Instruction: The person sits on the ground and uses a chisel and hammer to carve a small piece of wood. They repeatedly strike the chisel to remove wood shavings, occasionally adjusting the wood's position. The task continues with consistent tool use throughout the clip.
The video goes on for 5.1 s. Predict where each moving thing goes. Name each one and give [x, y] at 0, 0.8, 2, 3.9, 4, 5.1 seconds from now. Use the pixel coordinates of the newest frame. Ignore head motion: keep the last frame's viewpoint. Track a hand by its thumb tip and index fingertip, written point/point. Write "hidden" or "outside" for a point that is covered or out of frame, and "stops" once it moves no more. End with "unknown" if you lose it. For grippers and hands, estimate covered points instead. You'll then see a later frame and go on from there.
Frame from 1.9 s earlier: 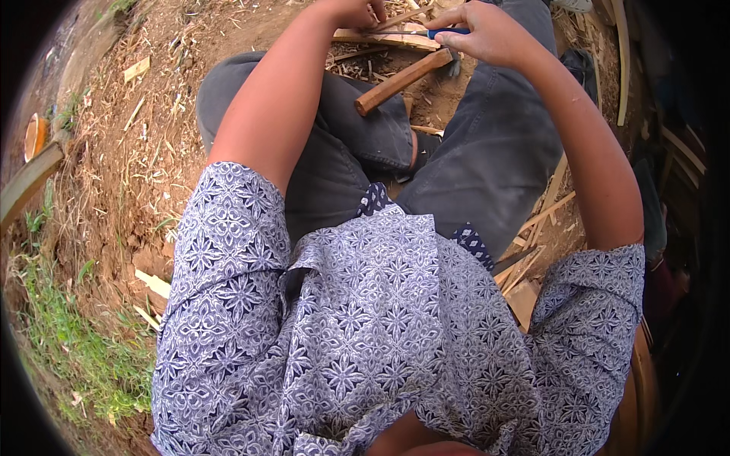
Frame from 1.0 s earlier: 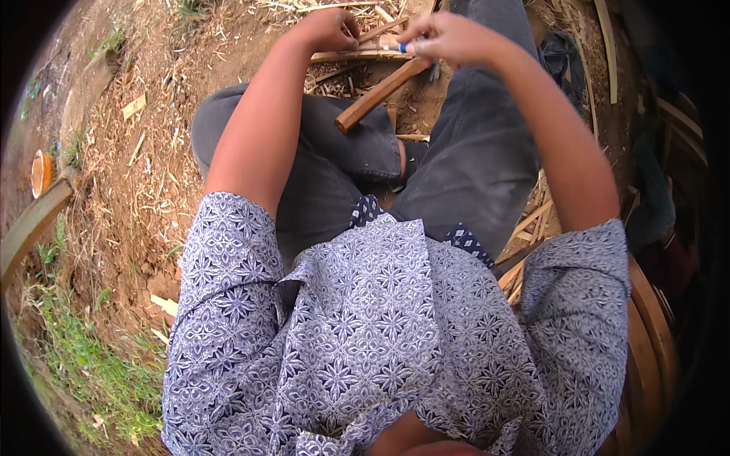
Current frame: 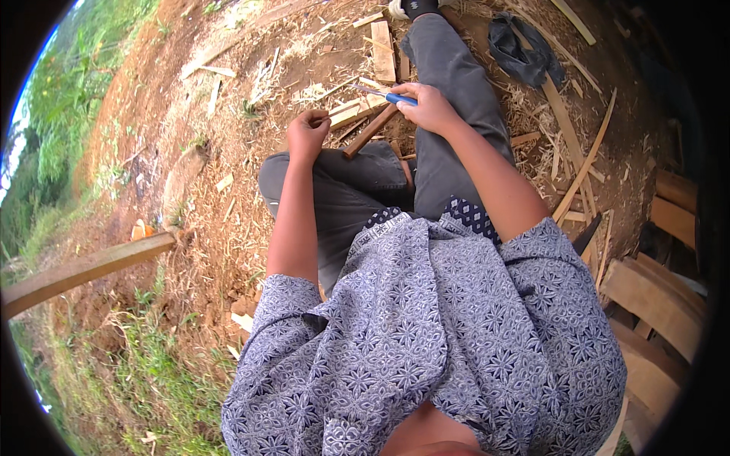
blue-handled chisel: [388, 97] [395, 92] [351, 83] [392, 130] [397, 131] [371, 64]
thin brown wooden stick: [339, 111] [334, 110] [338, 110] [369, 126] [373, 126] [339, 95]
right hand: [400, 103]/[393, 89] [393, 93]/[397, 85] [339, 86]/[345, 81] [370, 130]/[368, 120] [371, 130]/[370, 121] [349, 56]/[355, 67]

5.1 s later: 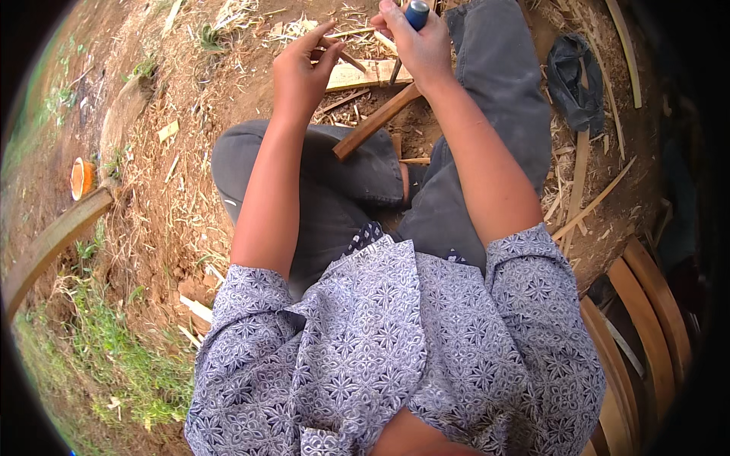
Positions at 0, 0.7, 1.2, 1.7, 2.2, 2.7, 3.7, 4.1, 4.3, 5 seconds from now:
blue-handled chisel: [409, 31] [395, 27] [402, 25] [402, 22] [404, 18] [402, 19] [401, 14] [408, 4] [395, 23] outside
thin brown wooden stick: [343, 55] [354, 54] [355, 57] [352, 60] [352, 59] [352, 60] [356, 60] [356, 59] [352, 63] [351, 74]
left hand: [340, 44]/[333, 25] [348, 48]/[339, 46] [351, 53]/[340, 52] [344, 58]/[334, 58] [341, 56]/[331, 57] [343, 58]/[333, 57] [348, 58]/[339, 57] [350, 59]/[339, 58] [343, 63]/[333, 62] [337, 82]/[327, 81]
right hand: [382, 7]/[383, 26] outside outside outside outside outside outside/[375, 14] outside/[385, 7] outside outside

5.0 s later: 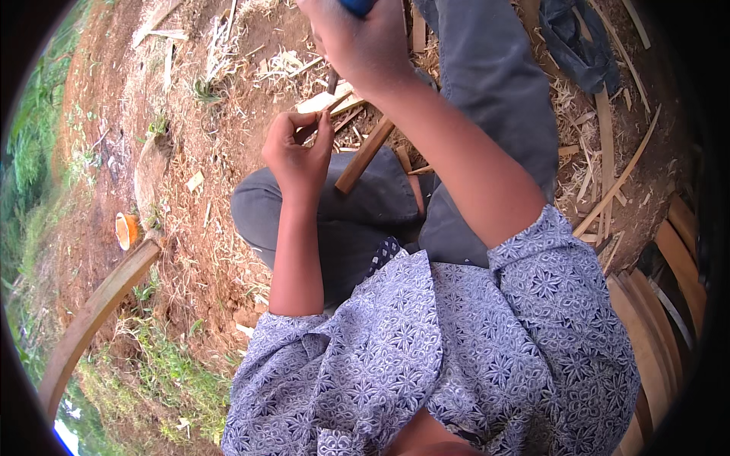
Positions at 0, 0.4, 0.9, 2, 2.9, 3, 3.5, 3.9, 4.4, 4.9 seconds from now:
blue-handled chisel: [348, 21] [344, 17] [331, 24] [338, 26] [353, 11] [354, 12] [341, 22] [351, 10] [334, 26] [333, 18]
right hand: outside/[323, 24] [285, 2]/[307, 31] [285, 26]/[302, 42] [303, 25]/[317, 44] outside/[320, 23] outside/[320, 26] [304, 21]/[315, 39] outside/[319, 25] [290, 22]/[306, 37] [295, 18]/[310, 38]

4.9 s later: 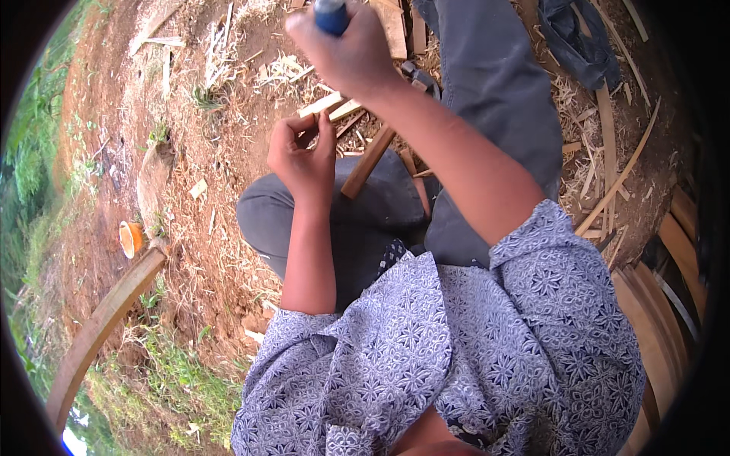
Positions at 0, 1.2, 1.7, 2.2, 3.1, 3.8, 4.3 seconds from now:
blue-handled chisel: [332, 24] [354, 7] [336, 34] [348, 17] [358, 7] [348, 11] [347, 29]
left hand: [325, 114]/[313, 123] [327, 118]/[315, 124] [333, 117]/[325, 120] [328, 117]/[318, 124] [324, 108]/[313, 115] [331, 108]/[320, 114] [337, 107]/[327, 112]
right hand: [293, 25]/[309, 45] [295, 7]/[315, 30] [302, 30]/[316, 47] [304, 23]/[319, 43] outside/[322, 28] [302, 20]/[317, 41] [310, 30]/[324, 47]

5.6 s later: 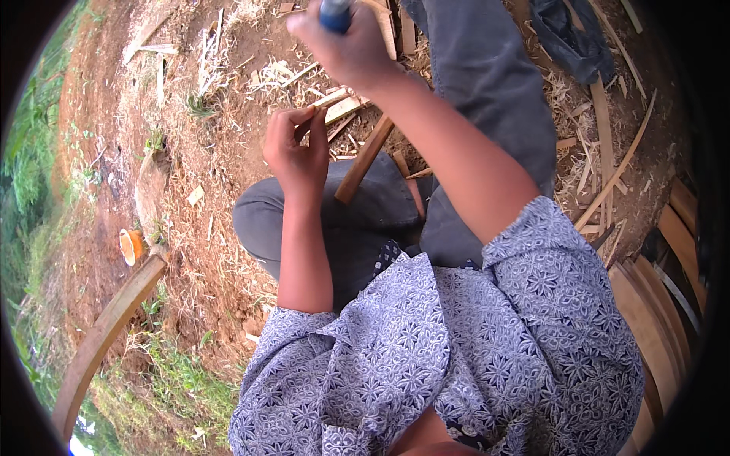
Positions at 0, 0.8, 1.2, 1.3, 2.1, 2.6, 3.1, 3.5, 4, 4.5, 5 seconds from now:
blue-handled chisel: [335, 21] [334, 36] [336, 39] [342, 26] [343, 17] [342, 13] [345, 29] [345, 29] [339, 16] [334, 21] [326, 56]
right hand: [297, 33]/[315, 47] [298, 31]/[313, 45] [307, 35]/[319, 52] [309, 31]/[321, 47] [301, 26]/[315, 44] [295, 18]/[314, 41] [304, 23]/[319, 44] [303, 29]/[319, 47] [297, 24]/[313, 44] [287, 25]/[307, 47] [296, 53]/[313, 67]

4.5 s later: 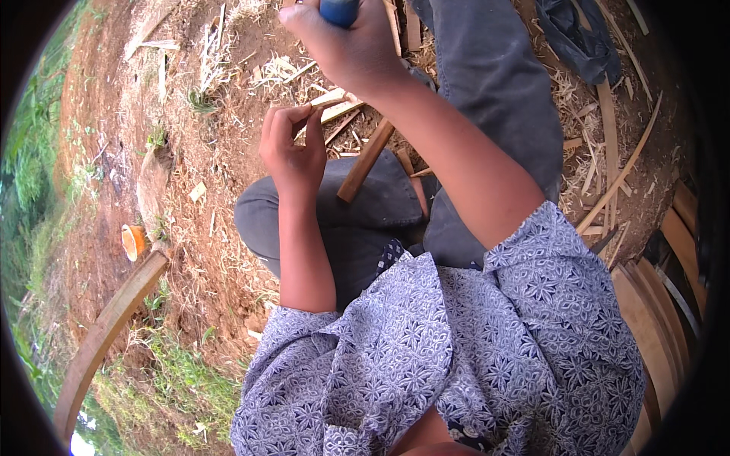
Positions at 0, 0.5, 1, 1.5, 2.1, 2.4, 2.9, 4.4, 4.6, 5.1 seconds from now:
blue-handled chisel: [338, 16] [330, 52] [341, 32] [339, 19] [336, 41] [343, 18] [340, 40] [337, 29] [340, 37] [339, 21]
thin brown wooden stick: [324, 106] [325, 107] [324, 108] [320, 112] [318, 106] [319, 113] [323, 115] [331, 118] stops
left hand: [314, 112]/[308, 113] [318, 114]/[310, 117] [316, 114]/[303, 121] [311, 116]/[299, 125] [305, 109]/[293, 119] [307, 116]/[297, 117] [314, 121]/[307, 124] [324, 129]/[316, 128] [325, 132]/[318, 130] [325, 135]/[320, 131]
right hand: [289, 20]/[310, 43] [299, 49]/[316, 63] [303, 37]/[320, 55] [295, 26]/[317, 47] [305, 41]/[318, 57] [296, 28]/[316, 48] [309, 42]/[325, 58] [290, 43]/[309, 56] [299, 41]/[319, 56] [289, 38]/[318, 54]

